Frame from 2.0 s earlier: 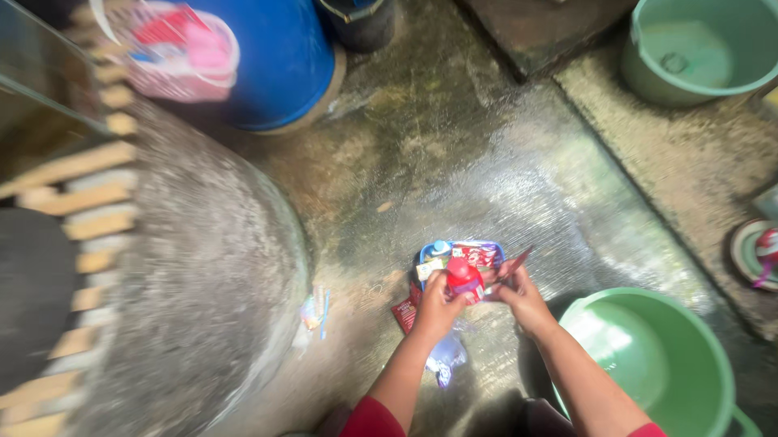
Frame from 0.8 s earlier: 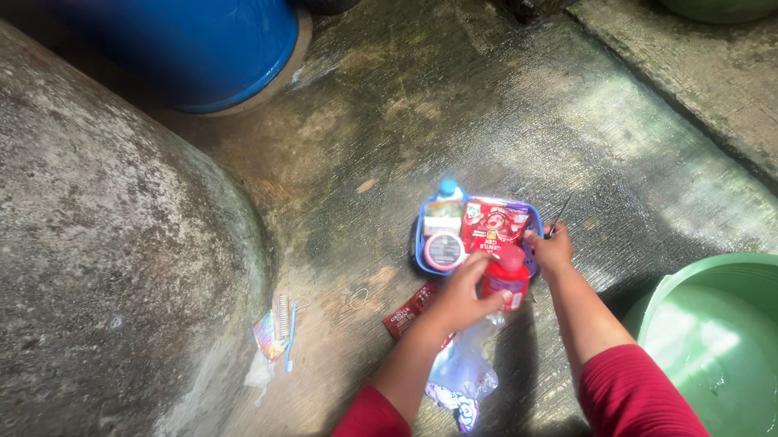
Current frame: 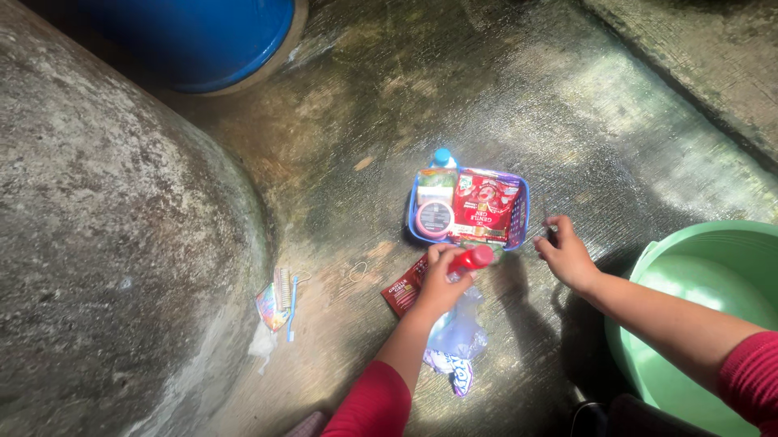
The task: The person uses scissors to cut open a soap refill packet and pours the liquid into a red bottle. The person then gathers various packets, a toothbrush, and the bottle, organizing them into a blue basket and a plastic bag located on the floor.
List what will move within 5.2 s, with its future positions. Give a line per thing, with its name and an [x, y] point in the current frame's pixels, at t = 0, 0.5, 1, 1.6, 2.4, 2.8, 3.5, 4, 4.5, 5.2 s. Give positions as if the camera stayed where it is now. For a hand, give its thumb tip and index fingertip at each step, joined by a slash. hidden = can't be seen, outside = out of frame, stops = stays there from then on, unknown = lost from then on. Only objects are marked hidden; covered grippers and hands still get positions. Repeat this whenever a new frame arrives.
red bottle: [466, 263] [397, 268] [416, 261] [450, 249] [479, 261] [465, 270] [475, 268] [488, 287] [496, 284] [477, 282]
pink-red bottle cap: [483, 256] [387, 258] [406, 245] [467, 224] [504, 253] [484, 257] [510, 251] [490, 258] [513, 270] [501, 268]
black-handled scissors: [552, 237] [492, 299] [496, 302] [501, 307] stops
left hand: [474, 278]/[465, 258] [408, 273]/[396, 263] [424, 268]/[415, 247] [474, 269]/[434, 225] [495, 281]/[458, 246] [485, 285]/[447, 252] [501, 289]/[459, 238] [507, 305]/[472, 261] [514, 314]/[501, 271] [499, 306]/[475, 258]
right hand: [534, 244]/[543, 230] [490, 307]/[492, 291] [483, 297]/[479, 285] [464, 222]/[469, 215] [501, 272]/[496, 238] [514, 239]/[494, 233] [500, 263]/[500, 226] [488, 255]/[501, 256] [516, 289]/[503, 261] [510, 301]/[489, 259]

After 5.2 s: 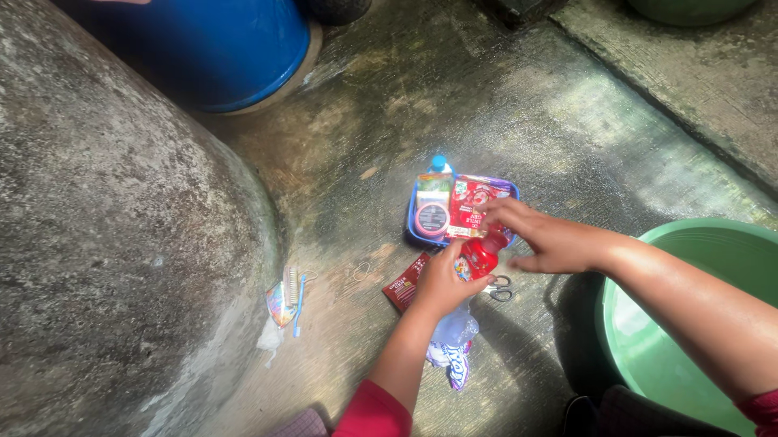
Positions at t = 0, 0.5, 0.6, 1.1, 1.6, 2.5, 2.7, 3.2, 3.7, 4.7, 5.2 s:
red bottle: [477, 259] [473, 256] [473, 256] [471, 249] [473, 245] [472, 270] [509, 301] [542, 336] [520, 280] [486, 262] [496, 277]
pink-red bottle cap: [496, 238] [497, 230] [497, 229] [498, 223] [543, 227] [563, 277] stops
green and white Giv soap refill pouch: [491, 253] [491, 253] [491, 253] [491, 253] [491, 253] [484, 239] [502, 235] [563, 295] [550, 260] [587, 218] [544, 279]
left hand: [496, 278]/[474, 238] [493, 274]/[470, 238] [492, 274]/[467, 238] [487, 269]/[466, 234] [487, 264]/[465, 236] [487, 293]/[468, 248] [523, 333]/[519, 275] [549, 362]/[556, 308] [539, 305]/[521, 247] [507, 280]/[484, 235] [523, 298]/[503, 256]
right hand: [505, 268]/[486, 231] [483, 239]/[493, 236] [482, 241]/[492, 236] [493, 241]/[488, 231] [545, 235]/[542, 230] [487, 244]/[494, 241] [499, 221]/[491, 222] [552, 228]/[542, 233] [537, 211]/[537, 222] [632, 141]/[601, 140] [571, 181]/[559, 170]

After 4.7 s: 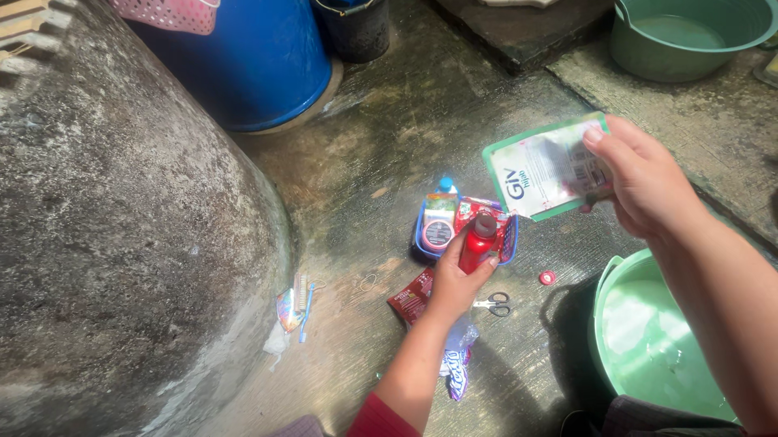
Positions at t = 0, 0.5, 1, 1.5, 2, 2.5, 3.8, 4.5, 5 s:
red bottle: [479, 245] [487, 260] stops
green and white Giv soap refill pouch: [550, 168] [514, 189] [518, 190] [514, 193] [512, 192] [511, 193] [505, 194] [513, 193] [511, 194]
left hand: [496, 260]/[479, 223] [510, 278]/[494, 243] [514, 277]/[498, 243] [514, 277]/[498, 242] [516, 278]/[498, 243] [515, 278]/[499, 242] [512, 279]/[498, 251] stops
right hand: [594, 137]/[573, 139] [546, 160]/[539, 156] [556, 160]/[545, 156] [557, 161]/[545, 160] [555, 165]/[546, 166] [556, 166]/[551, 166] [530, 178]/[534, 132] [531, 195]/[547, 133] [537, 198]/[524, 176]

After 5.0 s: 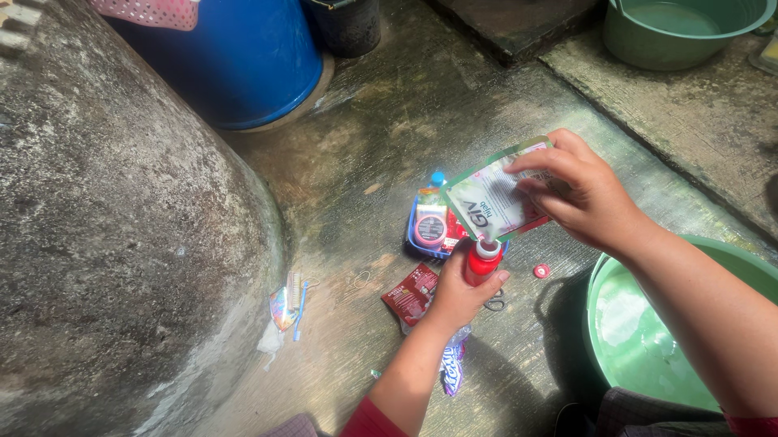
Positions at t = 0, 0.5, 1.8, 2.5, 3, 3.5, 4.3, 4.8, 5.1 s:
red bottle: [483, 261] [482, 263] [475, 259] [473, 264] [471, 263] stops
green and white Giv soap refill pouch: [502, 192] [504, 193] [508, 188] [500, 197] [495, 202] stops
left hand: [507, 276]/[492, 247] [506, 275]/[491, 242] [501, 273]/[484, 237] [498, 276]/[483, 246] [494, 274]/[477, 247] [489, 274]/[475, 247] stops
right hand: [528, 192]/[514, 171] [519, 207]/[517, 179] [524, 203]/[527, 173] [513, 210]/[514, 182] [510, 203]/[507, 169] [520, 203]/[512, 149] [528, 189]/[509, 172] [538, 187]/[522, 171] [539, 186]/[524, 171]

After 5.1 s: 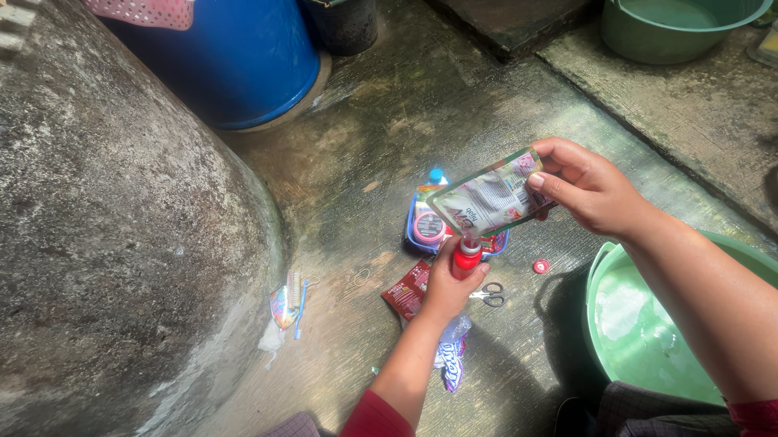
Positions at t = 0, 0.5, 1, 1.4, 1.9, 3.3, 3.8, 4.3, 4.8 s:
green and white Giv soap refill pouch: [491, 195] [489, 198] [485, 199] [483, 200] [485, 200] [483, 205] [489, 201] [486, 212] [482, 214]
right hand: [538, 180]/[522, 165] [535, 181]/[521, 166] [529, 182]/[515, 168] [527, 184]/[513, 169] [527, 184]/[512, 168] [504, 207]/[511, 169] [507, 217]/[504, 148] [513, 220]/[492, 176] [514, 218]/[488, 188]

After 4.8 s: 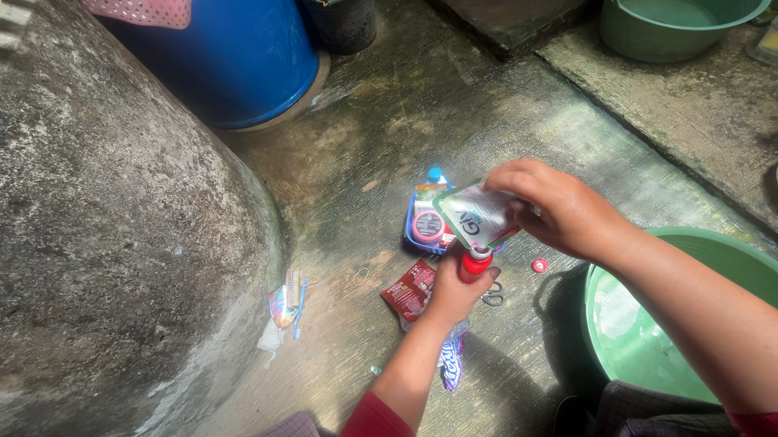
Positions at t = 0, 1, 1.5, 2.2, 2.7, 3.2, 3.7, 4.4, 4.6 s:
right hand: [517, 216]/[490, 186] [504, 223]/[494, 205] [500, 225]/[498, 206] [505, 233]/[504, 216] [508, 233]/[497, 219] [499, 231]/[499, 214] [487, 229]/[503, 213] [499, 234]/[499, 214] [500, 232]/[495, 219]

